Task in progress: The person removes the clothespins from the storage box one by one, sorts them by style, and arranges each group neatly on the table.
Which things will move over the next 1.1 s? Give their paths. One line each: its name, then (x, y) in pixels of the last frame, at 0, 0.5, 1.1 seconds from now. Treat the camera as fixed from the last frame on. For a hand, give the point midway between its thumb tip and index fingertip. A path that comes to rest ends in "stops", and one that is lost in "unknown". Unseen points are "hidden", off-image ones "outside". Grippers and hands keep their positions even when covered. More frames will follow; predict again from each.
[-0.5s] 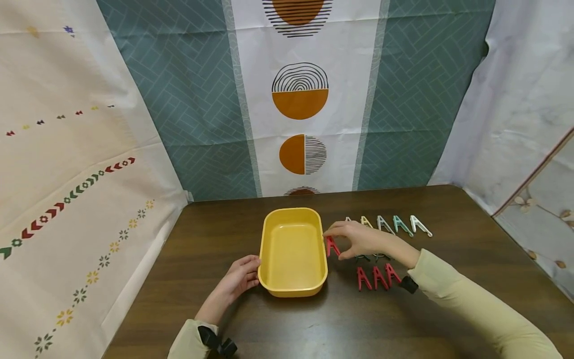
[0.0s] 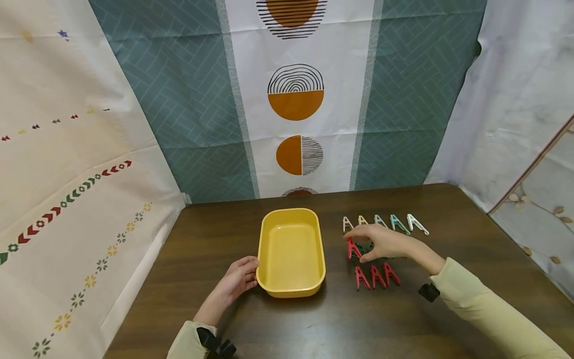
red clothespin: (353, 249) (386, 260) (407, 271)
right hand: (350, 251) (382, 259) (402, 271)

